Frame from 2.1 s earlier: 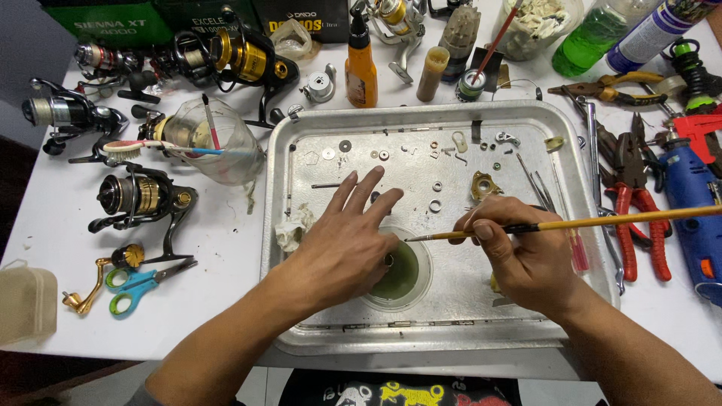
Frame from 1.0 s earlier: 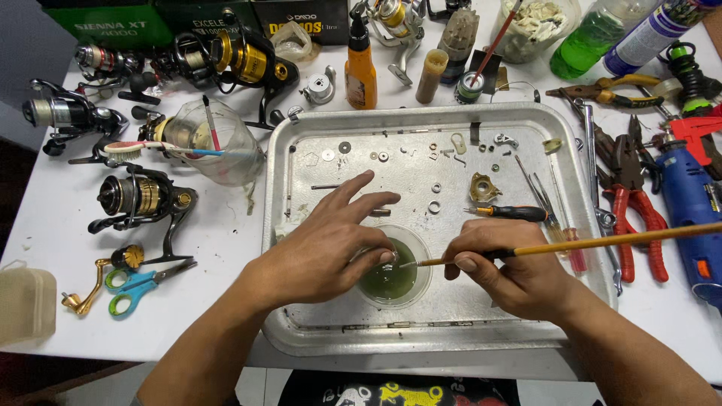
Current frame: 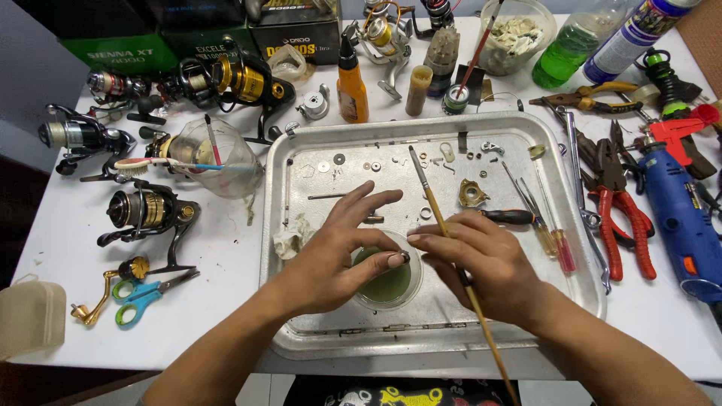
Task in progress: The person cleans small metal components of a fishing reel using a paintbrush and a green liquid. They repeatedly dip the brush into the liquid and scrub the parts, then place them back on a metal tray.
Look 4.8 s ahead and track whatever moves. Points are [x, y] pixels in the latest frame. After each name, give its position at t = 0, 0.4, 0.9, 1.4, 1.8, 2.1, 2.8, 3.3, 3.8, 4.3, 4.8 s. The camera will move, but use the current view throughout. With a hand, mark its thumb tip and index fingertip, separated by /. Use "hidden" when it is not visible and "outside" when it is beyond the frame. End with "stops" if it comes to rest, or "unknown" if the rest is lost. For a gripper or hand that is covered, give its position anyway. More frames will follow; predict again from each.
long yellow paintbrush: [463, 276] [454, 282] [477, 257] [442, 226] [455, 224] [477, 244] [527, 252] [510, 276] [508, 276] [502, 272] [510, 275]
clear plastic cup of green liquid: [385, 272] [385, 272] [385, 272] [385, 272] [385, 272] [381, 271] [382, 262] [381, 267] [379, 261] [377, 254] [383, 256]
small metal sleeve ring: [404, 257] [412, 260] [426, 226] [406, 197] [409, 204] stops
left hand: [399, 261]/[404, 259] [403, 262]/[402, 259] [364, 246]/[370, 224] [351, 255]/[362, 242] [356, 252]/[362, 245] [362, 241]/[367, 232] [358, 239]/[368, 222] [365, 241]/[377, 225] [360, 239]/[371, 221] [359, 249]/[359, 241] [364, 244]/[365, 238]
right hand: [430, 255]/[414, 239] [409, 265]/[412, 247] [426, 239]/[424, 217] [413, 201]/[408, 192] [418, 194]/[411, 182] [425, 209]/[404, 196] [428, 254]/[425, 261] [405, 272]/[404, 275] [410, 262]/[403, 260] [401, 259]/[403, 259] [406, 259]/[409, 263]

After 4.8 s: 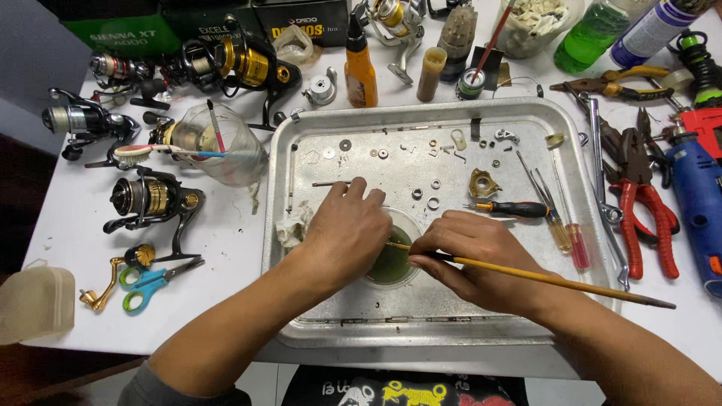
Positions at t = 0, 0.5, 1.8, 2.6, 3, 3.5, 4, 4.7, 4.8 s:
long yellow paintbrush: [521, 273] [552, 249] [548, 267] [544, 274] [547, 270] [538, 280] [538, 284] [538, 275] [544, 265]
left hand: [369, 235]/[370, 229] [370, 233]/[370, 232] [378, 237]/[374, 232] [378, 241]/[378, 233] [377, 242]/[376, 238] [378, 246]/[379, 242] stops
right hand: [411, 254]/[414, 258] [426, 242]/[425, 241] [451, 249]/[444, 256] [442, 249]/[440, 253] [447, 251]/[443, 256] [438, 259]/[431, 261] [431, 264]/[429, 265] [438, 254]/[433, 258] [447, 255]/[437, 249]

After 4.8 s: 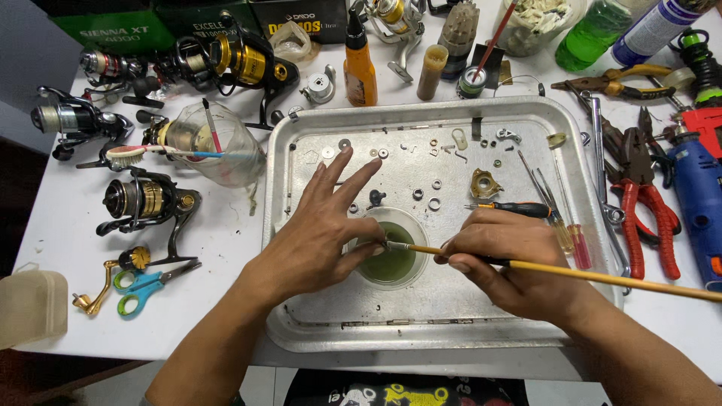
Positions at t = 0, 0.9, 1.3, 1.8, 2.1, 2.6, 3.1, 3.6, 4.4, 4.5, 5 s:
long yellow paintbrush: [553, 271] [553, 276] [550, 281] [536, 293] [526, 305] [533, 311] [537, 299] [533, 298] [538, 283] [545, 285] [538, 298]
left hand: [380, 252]/[380, 246] [380, 243]/[376, 240] [380, 243]/[377, 239] [375, 247]/[368, 249] [361, 243]/[362, 241] [366, 242]/[354, 249] [366, 245]/[371, 245] [370, 246]/[372, 244] [372, 245]/[375, 242] [370, 243]/[373, 240] [369, 243]/[366, 241]
right hand: [453, 260]/[442, 253] [450, 263]/[444, 255] [450, 266]/[442, 258] [420, 277]/[418, 266] [409, 284]/[410, 270] [412, 289]/[413, 273] [425, 284]/[424, 269] [424, 288]/[419, 271] [433, 273]/[430, 261] [445, 271]/[439, 259] [432, 283]/[427, 269]

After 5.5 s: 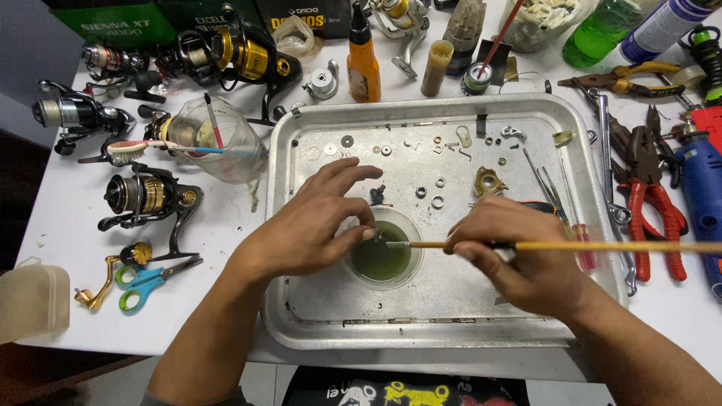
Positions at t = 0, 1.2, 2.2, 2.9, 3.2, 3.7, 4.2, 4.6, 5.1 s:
long yellow paintbrush: [558, 246] [534, 288] [557, 205] [559, 260] [556, 272] [565, 266] [561, 276] [554, 291] [564, 262]
left hand: [371, 234]/[369, 234] [369, 245]/[369, 250] [377, 243]/[382, 243] [373, 231]/[370, 233] [372, 230]/[368, 229] [376, 236]/[371, 231] [385, 229]/[365, 228] [385, 231]/[369, 227] [394, 232]/[372, 228]
right hand: [454, 250]/[449, 250] [420, 272]/[419, 263] [469, 218]/[454, 227] [472, 253]/[458, 245] [459, 259]/[449, 250] [475, 252]/[464, 246] [466, 258]/[455, 248] [454, 273]/[447, 257] [474, 246]/[450, 235]

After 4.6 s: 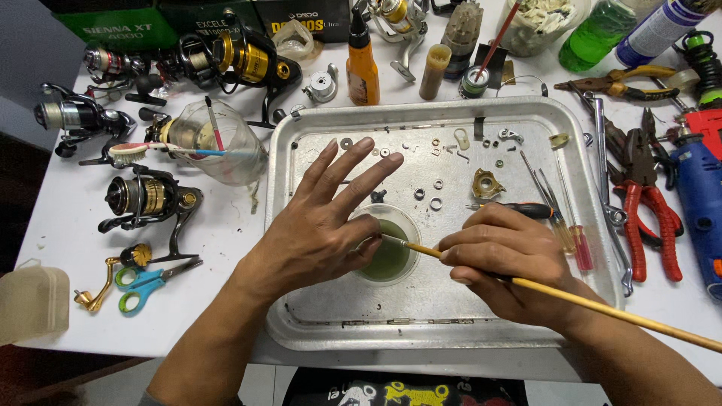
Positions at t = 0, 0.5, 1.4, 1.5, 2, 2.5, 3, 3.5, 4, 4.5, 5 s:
long yellow paintbrush: [551, 291] [560, 263] [538, 295] [539, 295] [558, 262] [550, 301] [588, 263] [628, 272] [624, 274] [572, 270] [542, 274]
small dark metal reel part: [379, 236] [386, 236] [413, 264] [413, 263] [372, 226] [379, 234] [379, 198] [407, 195] [406, 198] stops
left hand: [384, 232]/[368, 229] [393, 233]/[371, 230] [417, 265]/[406, 249] [417, 264]/[404, 250] [373, 223]/[352, 223] [380, 231]/[365, 232] [375, 202]/[367, 201] [407, 190]/[402, 189] [407, 202]/[398, 192] [381, 213]/[365, 201] [372, 229]/[371, 221]
right hand: [452, 274]/[445, 258] [471, 246]/[448, 236] [418, 271]/[413, 260] [417, 271]/[412, 258] [457, 239]/[449, 232] [434, 261]/[433, 254] [486, 247]/[475, 242] [516, 244]/[507, 246] [500, 248]/[494, 247] [445, 259]/[444, 250] [434, 266]/[425, 259]

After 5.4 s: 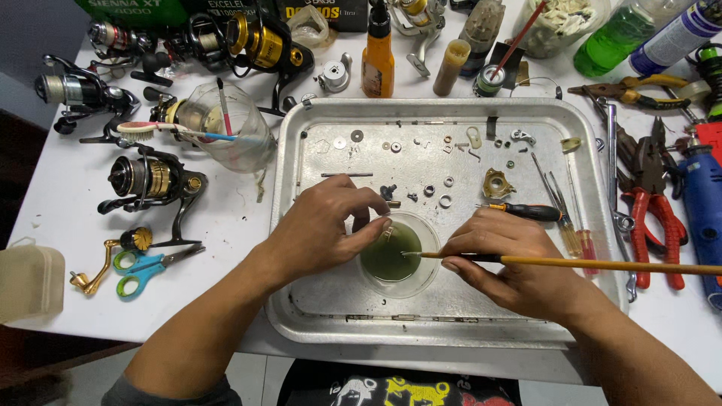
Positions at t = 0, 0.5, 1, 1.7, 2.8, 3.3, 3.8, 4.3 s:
long yellow paintbrush: [561, 263] [559, 268] [573, 261] [589, 262] [568, 286] [570, 284] [575, 288] [580, 292]
clear plastic cup of green liquid: [397, 255] [408, 251] [409, 243] stops
tiny silver metal reel part: hidden [393, 231] [399, 235] [404, 237] stops
left hand: [386, 224]/[386, 216] [390, 228]/[396, 206] [390, 243]/[408, 230] [388, 238]/[397, 231] [397, 244]/[402, 236] [398, 246]/[407, 235] [400, 241]/[408, 234] [401, 238]/[412, 232]
right hand: [446, 263]/[442, 255] [448, 252]/[448, 243] [452, 248]/[455, 244] [467, 238]/[453, 242] [446, 254]/[437, 255] [447, 253]/[436, 254] [451, 256]/[439, 258] [456, 252]/[444, 254]

